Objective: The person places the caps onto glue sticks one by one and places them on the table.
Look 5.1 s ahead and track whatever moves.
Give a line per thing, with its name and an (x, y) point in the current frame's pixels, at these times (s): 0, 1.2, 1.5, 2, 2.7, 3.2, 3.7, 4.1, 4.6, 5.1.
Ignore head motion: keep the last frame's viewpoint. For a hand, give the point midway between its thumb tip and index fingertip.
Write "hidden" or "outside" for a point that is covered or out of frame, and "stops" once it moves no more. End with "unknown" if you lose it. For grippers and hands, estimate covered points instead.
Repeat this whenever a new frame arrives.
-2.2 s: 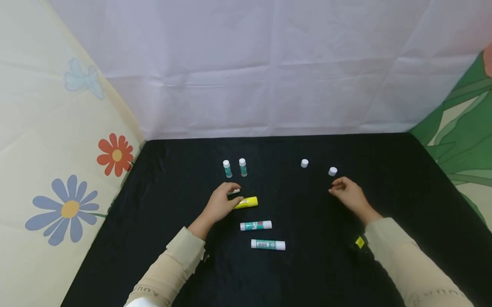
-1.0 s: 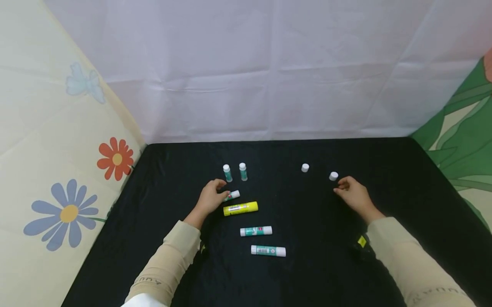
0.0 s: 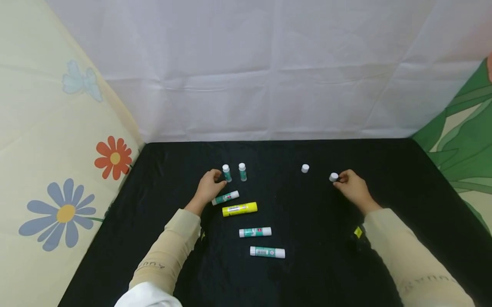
white glue stick cap: (334, 177) (333, 177) (333, 177) (332, 176) (332, 179) (332, 180) (334, 180) (331, 179) (328, 178) (324, 181)
right hand: (349, 180) (347, 177) (346, 176) (344, 176) (345, 178) (344, 178) (346, 180) (344, 179) (341, 179) (337, 181)

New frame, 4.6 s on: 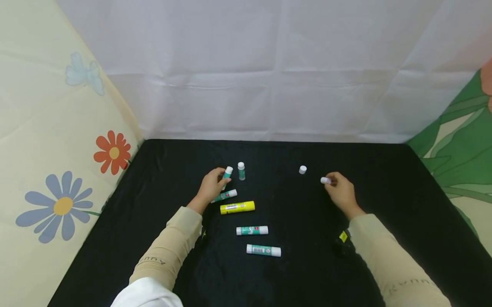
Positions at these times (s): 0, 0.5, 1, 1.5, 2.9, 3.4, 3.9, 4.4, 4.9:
green and white glue stick: (226, 177) (228, 178) (231, 179) (234, 180) (242, 185) (244, 186) (246, 187) (250, 189) (251, 192)
white glue stick cap: (325, 180) (321, 182) (318, 183) (313, 184) (305, 185) (301, 185) (298, 184) (296, 186) (292, 188)
left hand: (239, 176) (240, 178) (243, 179) (246, 181) (255, 185) (256, 186) (260, 188) (263, 190) (265, 192)
right hand: (338, 181) (334, 182) (331, 184) (327, 185) (319, 186) (314, 186) (311, 185) (308, 186) (304, 189)

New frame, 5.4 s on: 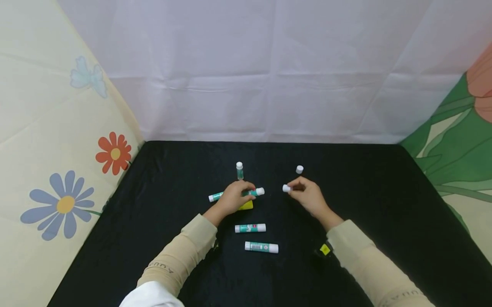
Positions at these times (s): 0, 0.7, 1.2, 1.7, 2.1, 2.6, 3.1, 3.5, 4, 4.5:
green and white glue stick: (253, 193) (254, 195) (256, 195) (257, 196) (259, 197) (260, 197) (261, 199) (263, 201) (265, 203) (268, 208)
white glue stick cap: (286, 188) (281, 191) (278, 193) (276, 194) (274, 195) (274, 197) (273, 199) (273, 200) (274, 203) (276, 208)
left hand: (266, 194) (267, 195) (269, 197) (271, 198) (272, 199) (273, 199) (275, 201) (276, 203) (279, 205) (281, 210)
right hand: (298, 189) (292, 191) (289, 194) (288, 196) (287, 197) (286, 198) (286, 200) (286, 201) (286, 204) (287, 209)

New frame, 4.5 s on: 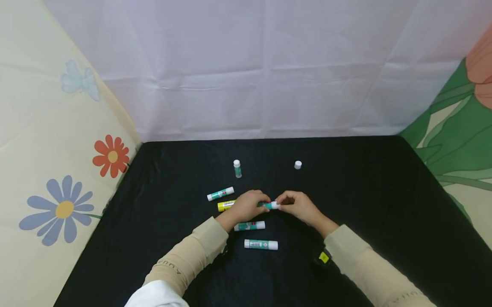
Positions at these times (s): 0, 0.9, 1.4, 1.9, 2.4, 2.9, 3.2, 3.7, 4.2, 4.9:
white glue stick cap: (275, 205) (283, 208) stops
left hand: (280, 207) (280, 208) (276, 202) (265, 193) (256, 184) (251, 179) (250, 177) (248, 173) stops
right hand: (286, 206) (294, 210) (296, 210) (297, 204) (299, 197) (304, 189) (305, 183) (306, 177) (309, 171) (309, 163)

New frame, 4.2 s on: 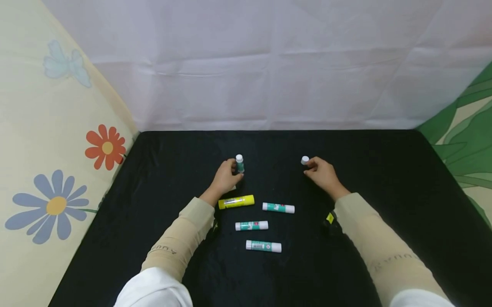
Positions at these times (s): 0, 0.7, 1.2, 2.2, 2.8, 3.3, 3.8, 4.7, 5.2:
green and white glue stick: (240, 164) (241, 164) (241, 166) (242, 167) (246, 170) (248, 173) (249, 177) (256, 180) (258, 183)
white glue stick cap: (305, 160) (305, 160) (304, 161) (304, 167) (294, 171) (288, 172) (283, 172) (280, 175) (278, 177)
left hand: (250, 168) (252, 166) (253, 167) (254, 169) (258, 171) (260, 175) (262, 176) (268, 180) (271, 182)
right hand: (317, 168) (317, 160) (312, 160) (313, 168) (303, 171) (298, 172) (293, 172) (290, 175) (288, 176)

